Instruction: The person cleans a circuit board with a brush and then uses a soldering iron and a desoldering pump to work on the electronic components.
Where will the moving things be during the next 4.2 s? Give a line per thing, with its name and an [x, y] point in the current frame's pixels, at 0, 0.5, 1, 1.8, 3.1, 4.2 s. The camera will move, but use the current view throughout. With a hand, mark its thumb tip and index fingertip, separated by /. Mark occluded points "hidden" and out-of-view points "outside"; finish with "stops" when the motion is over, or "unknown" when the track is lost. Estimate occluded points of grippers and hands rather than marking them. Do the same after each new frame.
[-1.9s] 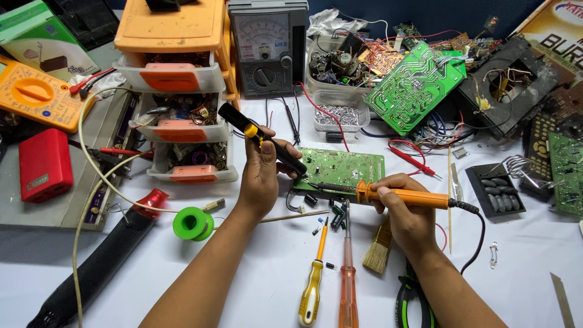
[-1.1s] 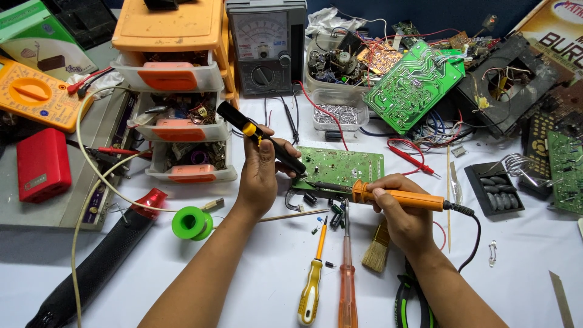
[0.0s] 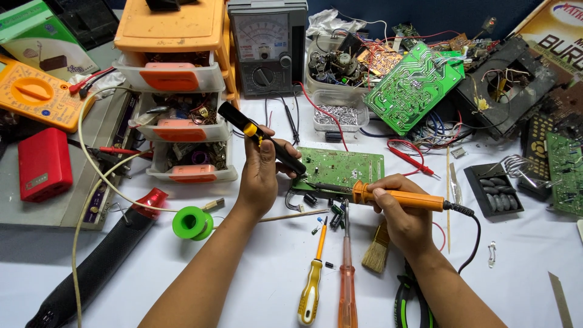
orange soldering iron: [383, 195] [384, 196] [386, 196] [406, 198] [413, 195] [407, 196]
black and yellow desoldering pump: [264, 141] [257, 140] [268, 148] [261, 145] [282, 145] [282, 145]
left hand: [262, 143]/[274, 136] [257, 144]/[268, 137] [276, 152]/[280, 144] [266, 152]/[273, 141] [246, 195]/[251, 177] [298, 175]/[297, 176]
right hand: [379, 188]/[370, 188] [380, 189]/[371, 189] [381, 190]/[373, 189] [402, 193]/[395, 191] [409, 188]/[400, 188] [404, 189]/[394, 187]

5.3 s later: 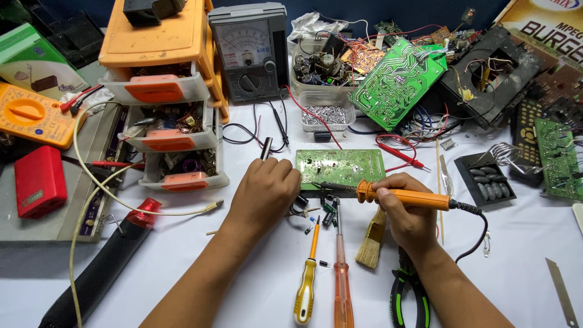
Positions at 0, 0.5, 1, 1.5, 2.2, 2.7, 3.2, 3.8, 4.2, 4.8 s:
black and yellow desoldering pump: [266, 149] [266, 149] [266, 149] [266, 149] [266, 149] [266, 149] [266, 157] [258, 157] [258, 170] [271, 188]
left hand: [293, 176]/[287, 185] [292, 175]/[286, 185] [295, 177]/[287, 185] [273, 168]/[267, 171] [176, 232]/[166, 231] [209, 218]/[202, 205] [270, 174]/[257, 155] [264, 162]/[254, 140] [256, 152]/[267, 144] [275, 166]/[284, 166]
right hand: [382, 186]/[374, 185] [381, 187]/[374, 186] [380, 187]/[373, 186] [380, 187]/[373, 186] [382, 192]/[375, 191] [381, 194]/[373, 193] [380, 191]/[372, 191] [377, 196]/[370, 196] stops

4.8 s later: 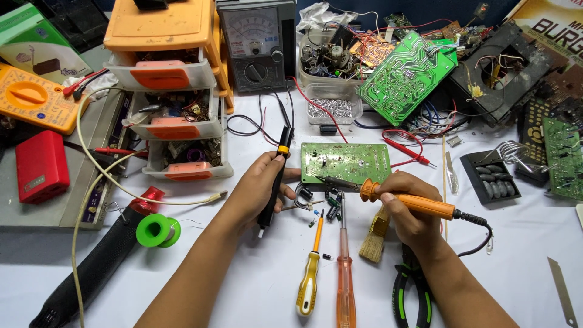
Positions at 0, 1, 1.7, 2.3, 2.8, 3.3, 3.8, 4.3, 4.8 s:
right hand: [385, 192]/[377, 191] [386, 189]/[378, 188] [392, 181]/[384, 182] [391, 186]/[384, 185] stops

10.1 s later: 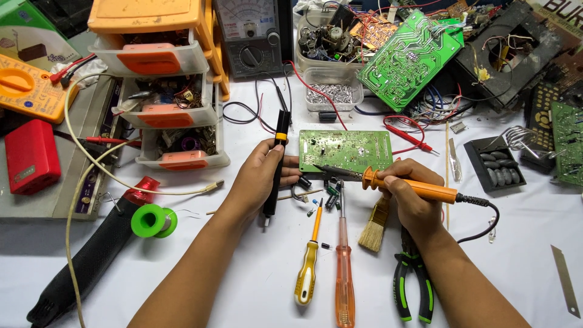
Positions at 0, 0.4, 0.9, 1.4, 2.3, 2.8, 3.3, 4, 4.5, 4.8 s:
black and yellow desoldering pump: [276, 167] [276, 167] [277, 166] [277, 166] [277, 166] [277, 167] [277, 166] [277, 165] [277, 165] [257, 150]
left hand: [280, 147]/[287, 144] [280, 148]/[288, 144] [280, 147]/[288, 144] [280, 148]/[287, 144] [280, 148]/[288, 144] [281, 148]/[287, 144] [281, 147]/[287, 144] [281, 147]/[288, 144] [280, 146]/[287, 143] [261, 137]/[263, 130]
right hand: [387, 178]/[380, 177] [390, 178]/[382, 178] [390, 179]/[382, 178] [389, 179]/[381, 178] [383, 185]/[376, 186] [383, 186]/[377, 187] [385, 184]/[378, 185] [382, 188]/[375, 188] [388, 186]/[381, 186] [396, 183]/[389, 182]

